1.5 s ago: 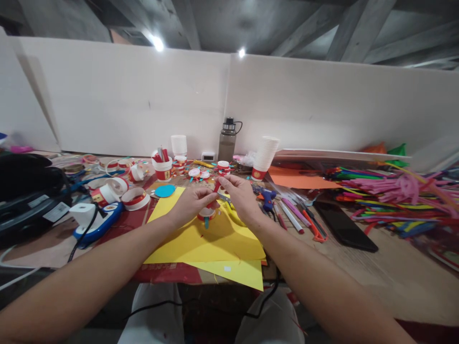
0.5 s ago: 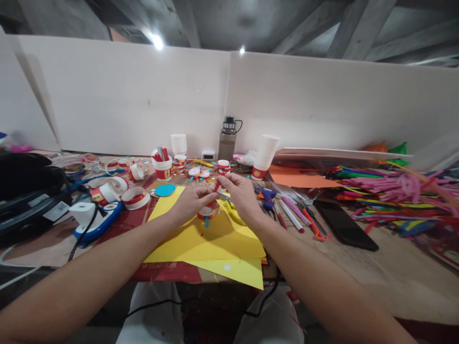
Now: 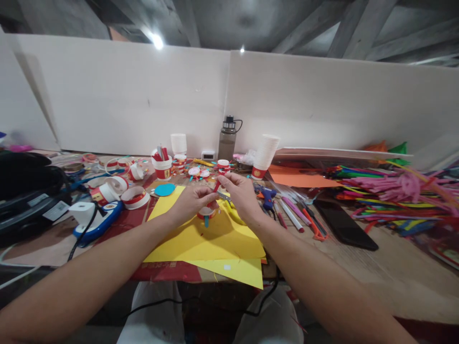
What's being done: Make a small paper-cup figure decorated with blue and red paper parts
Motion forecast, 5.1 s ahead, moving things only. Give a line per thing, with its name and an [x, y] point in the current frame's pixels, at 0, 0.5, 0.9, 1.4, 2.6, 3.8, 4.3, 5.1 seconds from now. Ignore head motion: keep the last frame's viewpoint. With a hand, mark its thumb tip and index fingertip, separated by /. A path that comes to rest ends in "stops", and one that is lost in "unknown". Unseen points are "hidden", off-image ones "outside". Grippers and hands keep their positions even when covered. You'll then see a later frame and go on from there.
red paper strips: [217, 186] [217, 187] [216, 186] [216, 187] [187, 158] [181, 152] [209, 174] [187, 156]
left hand: [220, 194]/[216, 205] [220, 194]/[217, 205] [220, 192]/[216, 204] [220, 193]/[216, 205] [189, 165]/[190, 167] [187, 160]/[188, 164] [212, 184]/[209, 191] [192, 165]/[194, 169]
right hand: [219, 176]/[219, 185] [220, 176]/[218, 185] [219, 176]/[218, 184] [220, 176]/[219, 182] [258, 158]/[258, 157] [228, 164]/[223, 172] [204, 191]/[204, 193] [245, 159]/[241, 161]

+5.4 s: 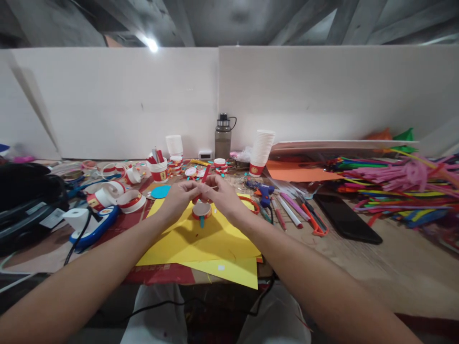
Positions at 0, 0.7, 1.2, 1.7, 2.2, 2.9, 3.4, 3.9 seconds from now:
right hand: [197, 183]/[204, 185] [205, 182]/[210, 188] [209, 176]/[213, 184] [211, 173]/[213, 179] stops

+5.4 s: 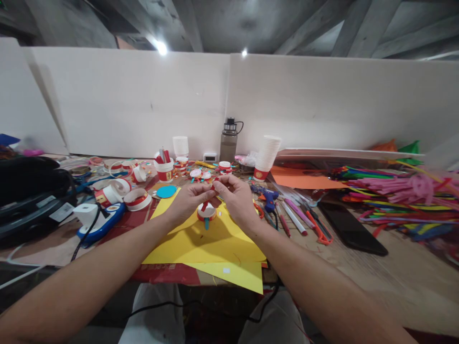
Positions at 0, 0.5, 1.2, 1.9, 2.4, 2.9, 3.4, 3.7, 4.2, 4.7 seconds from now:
red paper strips: [212, 192] [210, 195] [211, 190] [202, 185] [203, 186] [200, 189] [202, 191] [198, 184] [187, 174] [178, 159]
scissors with yellow and red handles: [232, 209] [232, 209] [232, 209] [232, 209] [232, 209] [232, 209] [232, 209] [232, 209] [232, 205] [234, 195]
left hand: [217, 191]/[217, 201] [218, 194]/[217, 203] [216, 192]/[213, 200] [202, 185]/[199, 187] [201, 174]/[201, 178] [197, 172]/[200, 175] [195, 173]/[198, 173] [190, 168]/[193, 170] [180, 161]/[182, 160] [178, 163]/[180, 162]
right hand: [214, 182]/[215, 186] [214, 182]/[217, 186] [215, 182]/[216, 185] [215, 192]/[213, 195] [209, 200]/[210, 204] [204, 205]/[207, 209] [205, 206]/[207, 208] [222, 194]/[224, 191] [237, 209]/[235, 200] [240, 198]/[235, 191]

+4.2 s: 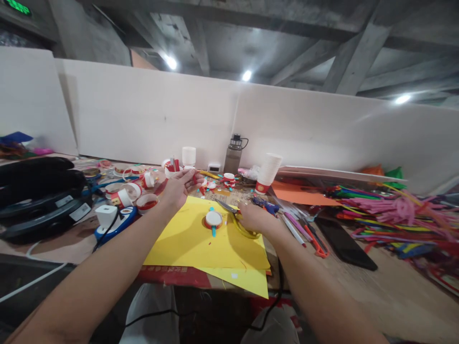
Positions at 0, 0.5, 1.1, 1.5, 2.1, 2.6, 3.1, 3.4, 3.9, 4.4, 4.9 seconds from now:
red paper strips: [199, 183] [191, 169] [197, 178] [198, 181] [198, 181] [200, 183] [201, 182] [201, 183] [203, 184] [206, 193] [213, 203]
scissors with yellow and red handles: [239, 215] [241, 206] [240, 191] [233, 199] [232, 202] [232, 202] [232, 203] [231, 203] [230, 201] [233, 207] [234, 217]
left hand: [193, 171]/[195, 171] [190, 173]/[193, 172] [196, 174]/[195, 176] [197, 175]/[200, 177] [200, 176]/[202, 178] [204, 178]/[204, 180] [205, 179]/[204, 182] [205, 180]/[204, 182] [205, 181]/[205, 185] [206, 179]/[206, 182] [216, 188]/[217, 193]
right hand: [242, 220]/[239, 210] [245, 209]/[239, 202] [233, 191]/[232, 192] [227, 201]/[225, 203] [226, 205]/[226, 209] [226, 204]/[227, 209] [225, 203]/[225, 214] [223, 203]/[219, 205] [223, 199]/[219, 204] [235, 212]/[237, 207] [227, 191]/[224, 191]

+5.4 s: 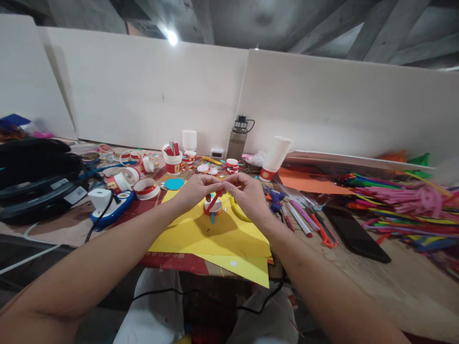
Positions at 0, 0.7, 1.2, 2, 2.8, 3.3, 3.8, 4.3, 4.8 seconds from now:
red paper strips: [214, 199] [218, 199] [220, 200] [219, 200] [219, 198] [218, 202] [217, 201] [218, 200] [222, 194]

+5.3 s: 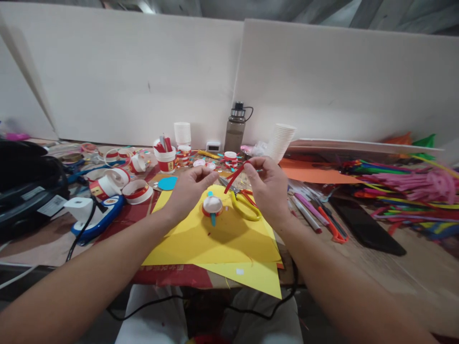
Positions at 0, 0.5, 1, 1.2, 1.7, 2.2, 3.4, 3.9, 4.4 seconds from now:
red paper strips: [235, 177] [214, 173] [213, 172] [218, 176] [223, 185] [224, 186] [226, 188] [224, 186] [225, 182]
left hand: [221, 174]/[217, 180] [219, 172]/[217, 182] [217, 172]/[217, 177] [222, 176]/[220, 183] [225, 186]/[227, 187] [224, 188]/[229, 185] [227, 182]/[229, 191] [228, 185]/[225, 191] [225, 189]/[221, 196]
right hand: [246, 164]/[246, 166] [221, 192]/[218, 193] [217, 194]/[214, 195] [223, 183]/[223, 185] [227, 180]/[226, 182] [227, 181]/[228, 182] [230, 178]/[231, 181] [227, 180]/[229, 182] [220, 187]/[219, 182]

